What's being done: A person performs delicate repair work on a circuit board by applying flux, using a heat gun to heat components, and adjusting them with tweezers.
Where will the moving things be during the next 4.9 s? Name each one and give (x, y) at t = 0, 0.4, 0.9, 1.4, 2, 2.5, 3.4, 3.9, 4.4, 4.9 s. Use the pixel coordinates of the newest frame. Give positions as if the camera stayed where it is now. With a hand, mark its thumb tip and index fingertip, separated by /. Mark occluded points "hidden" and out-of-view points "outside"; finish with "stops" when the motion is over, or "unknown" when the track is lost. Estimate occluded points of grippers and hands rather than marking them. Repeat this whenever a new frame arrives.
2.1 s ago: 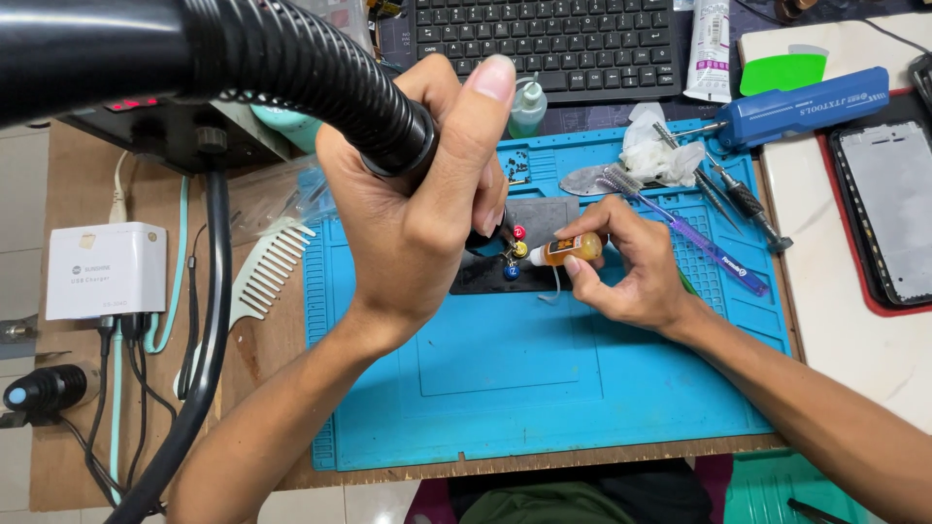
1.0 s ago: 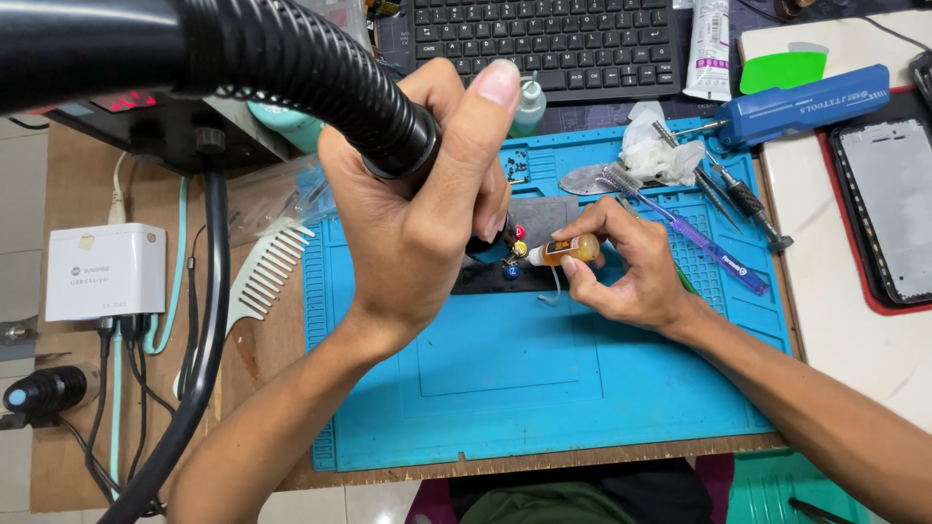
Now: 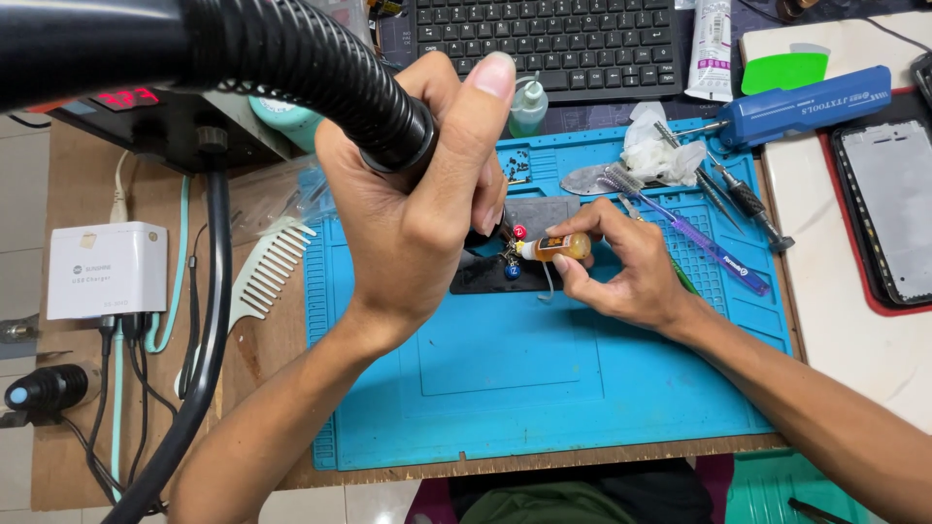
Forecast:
black hot air gun with hose: (409, 151) (416, 158) (416, 157) (408, 153) (390, 146) (375, 144) (449, 159) (565, 199) (477, 165) (469, 156)
small amber flux bottle: (559, 249) (559, 249) (558, 247) (570, 238) (594, 220) (602, 194) (596, 147) stops
metal tweezers: (718, 199) (718, 199) (718, 199) (718, 199) (718, 199) (718, 199) (844, 213) (909, 220) (781, 200) (850, 137)
left hand: (505, 74)/(453, 188) (511, 80)/(455, 193) (510, 80)/(453, 190) (502, 77)/(454, 188) (486, 67)/(442, 181) (471, 57)/(429, 170) (529, 72)/(488, 182) (663, 122)/(596, 227) (573, 72)/(522, 186) (560, 78)/(494, 192)
right hand: (557, 259)/(555, 236) (556, 259)/(555, 236) (557, 257)/(556, 232) (568, 249)/(567, 224) (595, 229)/(602, 205) (596, 212)/(624, 182) (589, 161)/(596, 134) (741, 168)/(741, 162) (718, 197)/(707, 165) (709, 152)/(721, 128)

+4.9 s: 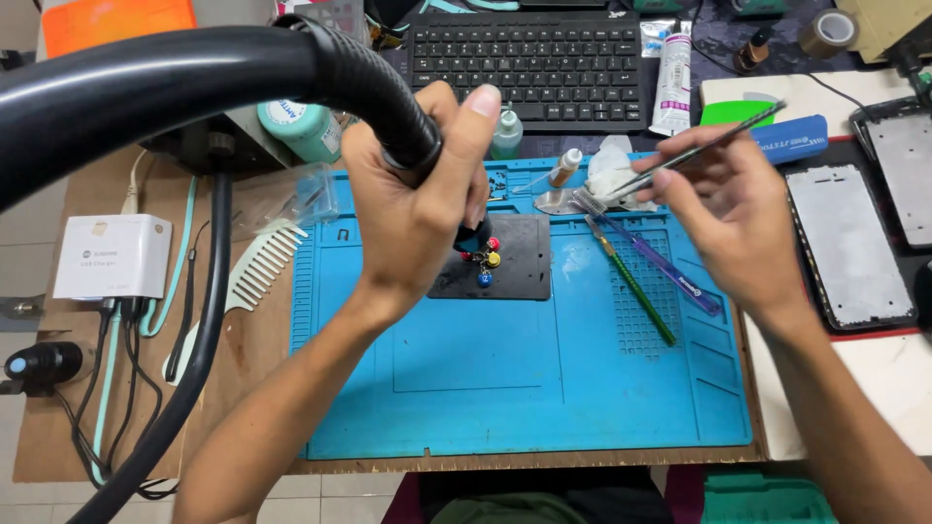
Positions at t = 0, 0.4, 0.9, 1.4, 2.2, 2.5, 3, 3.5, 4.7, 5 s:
black hot air gun with hose: (419, 157) (414, 154) (410, 157) (421, 165) (410, 143) (409, 152) (401, 171) (404, 205) (418, 170) (434, 168)
metal tweezers: (690, 153) (576, 196) (576, 205) (571, 212) (573, 218) (576, 219) (572, 221) (566, 216) stops
left hand: (490, 101)/(441, 189) (488, 93)/(428, 177) (483, 90)/(425, 178) (491, 100)/(435, 185) (469, 83)/(423, 168) (480, 108)/(437, 183) (478, 128)/(426, 208) (478, 150)/(429, 228) (501, 131)/(441, 203) (519, 130)/(447, 194)
right hand: (653, 177)/(663, 157) (554, 216)/(563, 197) (555, 223)/(570, 204) (552, 229)/(568, 212) (550, 234)/(567, 218) (548, 236)/(563, 218) (550, 235)/(565, 218) (550, 230)/(567, 211) stops

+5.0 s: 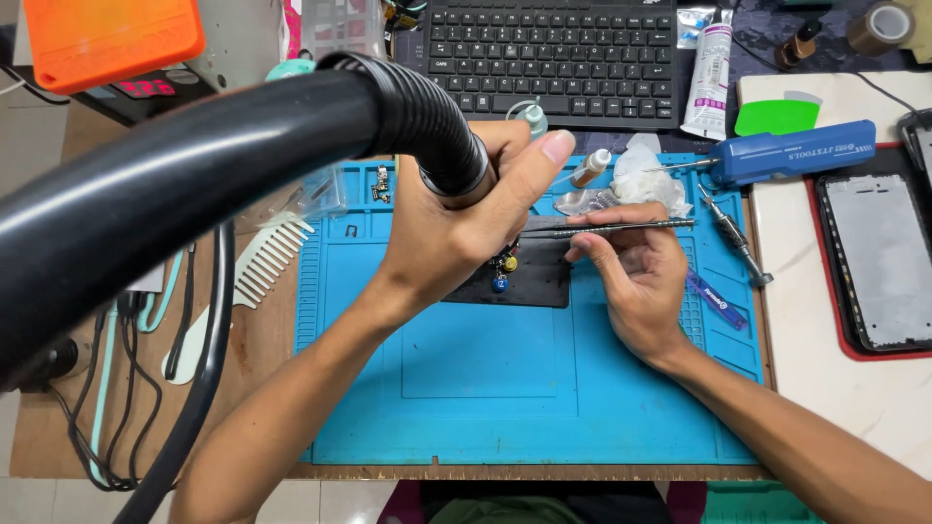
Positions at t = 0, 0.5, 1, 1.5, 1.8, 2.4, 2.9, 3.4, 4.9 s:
black hot air gun with hose: (465, 182) (469, 192) (456, 175) (445, 168) (438, 165) (421, 143) (436, 162) (451, 173) (443, 174)
metal tweezers: (604, 227) (606, 229) (605, 229) (603, 229) (604, 229) (606, 229) (606, 229) (605, 231) (579, 243)
left hand: (565, 143)/(477, 211) (569, 153)/(486, 219) (555, 140)/(478, 213) (547, 129)/(467, 209) (544, 128)/(471, 208) (527, 114)/(469, 197) (540, 129)/(478, 208) (547, 134)/(471, 214) (538, 129)/(466, 213)
right hand: (580, 235)/(593, 222) (581, 237)/(593, 224) (580, 238)/(592, 225) (580, 239)/(592, 225) (581, 238)/(594, 225) (581, 237)/(594, 223) (582, 238)/(595, 224) (580, 237)/(591, 225) (555, 251)/(562, 239)

